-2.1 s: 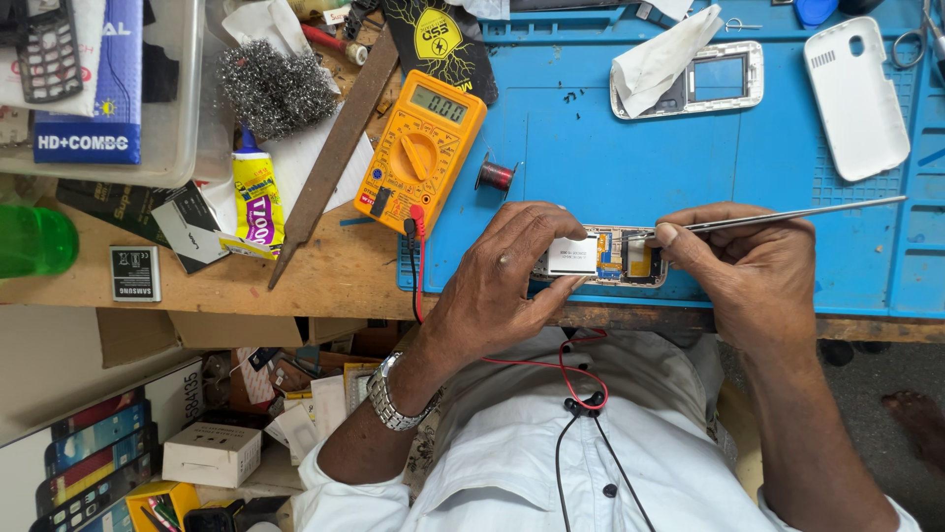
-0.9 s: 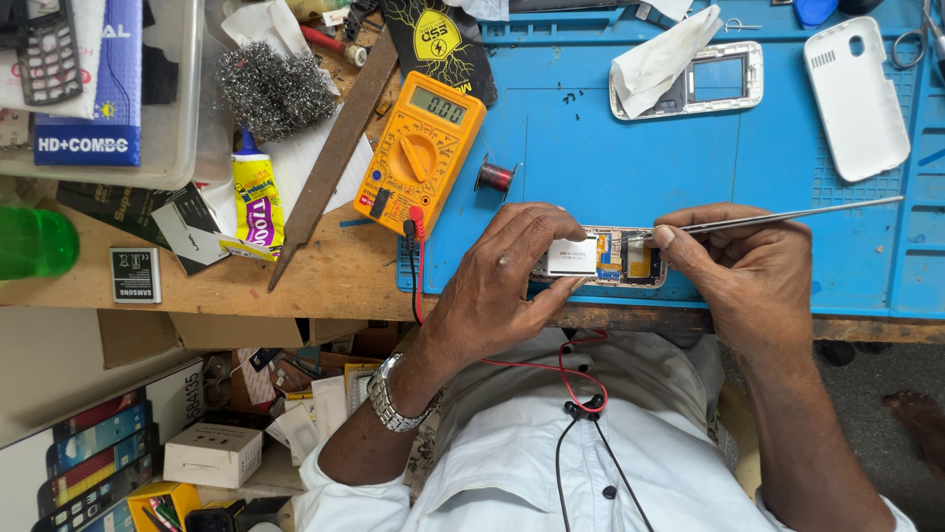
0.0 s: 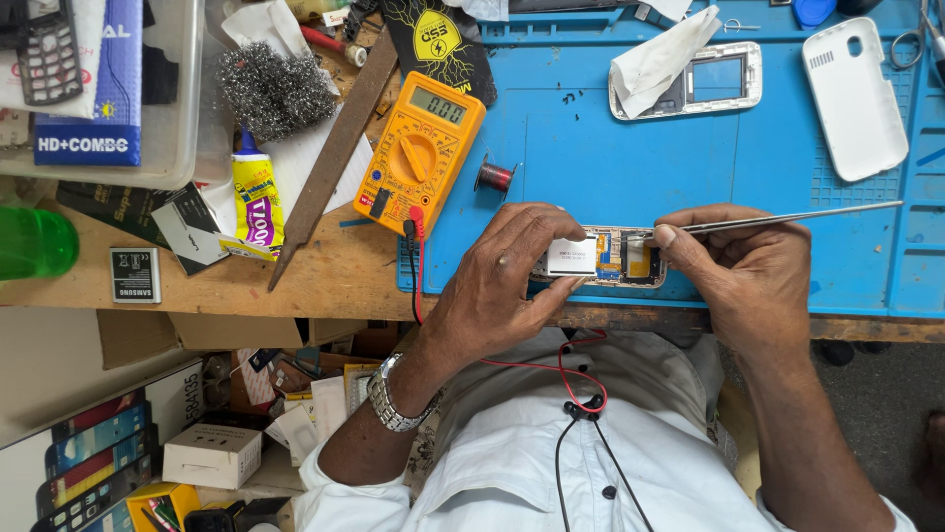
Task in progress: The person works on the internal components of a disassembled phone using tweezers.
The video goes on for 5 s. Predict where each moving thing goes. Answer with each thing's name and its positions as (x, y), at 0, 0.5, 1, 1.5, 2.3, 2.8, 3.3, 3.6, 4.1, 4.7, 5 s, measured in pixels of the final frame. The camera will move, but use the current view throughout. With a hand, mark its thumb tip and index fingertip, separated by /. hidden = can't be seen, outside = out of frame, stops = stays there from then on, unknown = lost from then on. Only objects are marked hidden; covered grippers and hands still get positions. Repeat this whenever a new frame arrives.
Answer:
small phone LCD screen: (570, 256) (571, 255) (626, 253) (626, 253) (623, 256) (624, 256) (624, 256) (624, 256) (612, 254) (574, 254) (573, 254)
left hand: (576, 280)/(575, 232) (576, 280)/(576, 232) (573, 299)/(580, 247) (564, 321)/(574, 277) (611, 293)/(614, 213) (558, 326)/(566, 280) (557, 323)/(567, 280) (563, 324)/(568, 259) (612, 287)/(617, 213) (587, 283)/(582, 221) (589, 283)/(583, 222)

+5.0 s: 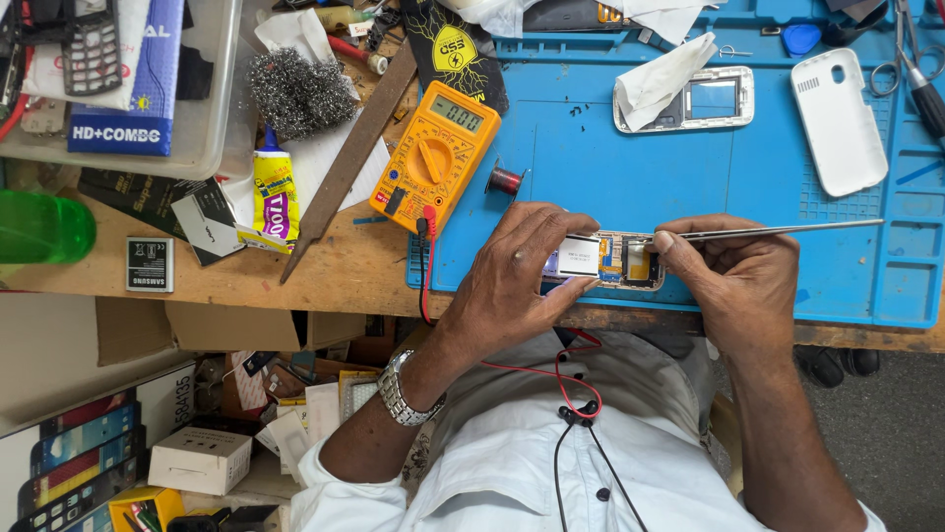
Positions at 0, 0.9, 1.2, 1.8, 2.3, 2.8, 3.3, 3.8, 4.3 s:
left hand: (594, 283)/(591, 223) (595, 282)/(590, 226) (594, 283)/(590, 227) (594, 282)/(589, 228) (596, 282)/(590, 228) (592, 280)/(590, 230) (589, 280)/(584, 250) stops

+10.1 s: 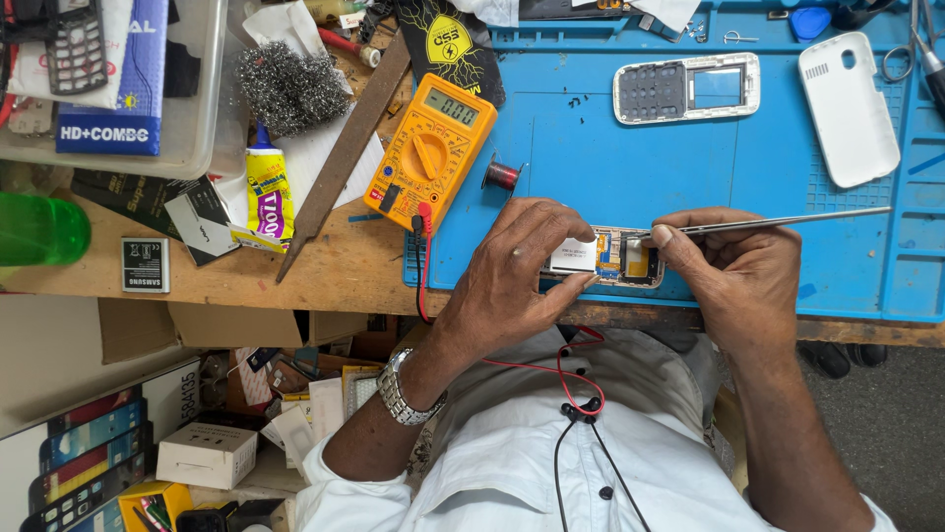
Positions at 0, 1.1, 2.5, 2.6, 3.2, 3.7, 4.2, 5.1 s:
small phone LCD screen: (573, 254) (573, 255) (626, 254) (626, 254) (623, 255) (605, 252) (584, 252) (582, 252)
left hand: (592, 278)/(586, 238) (593, 279)/(586, 238) (568, 312)/(574, 272) (569, 313)/(575, 271) (616, 293)/(622, 204) (604, 285)/(607, 207) (595, 284)/(597, 212) (594, 282)/(595, 220)

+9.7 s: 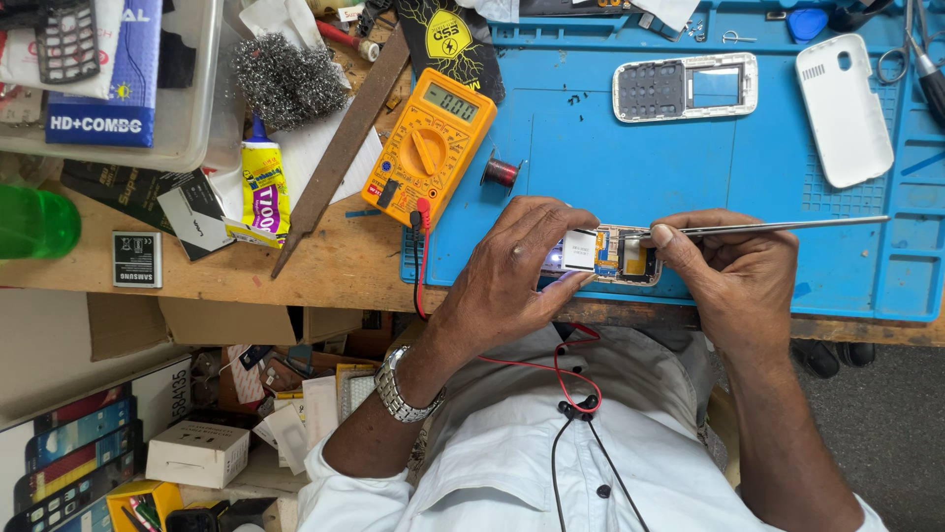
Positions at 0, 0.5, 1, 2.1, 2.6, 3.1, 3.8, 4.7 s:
small phone LCD screen: (579, 250) (579, 250) (580, 250) (579, 251) (580, 251) (580, 251) (621, 255) (625, 253)
left hand: (591, 278)/(590, 221) (590, 279)/(590, 222) (591, 279)/(591, 222) (592, 281)/(592, 221) (591, 279)/(590, 222) (589, 279)/(591, 222) (598, 286)/(603, 213) (568, 307)/(576, 272)

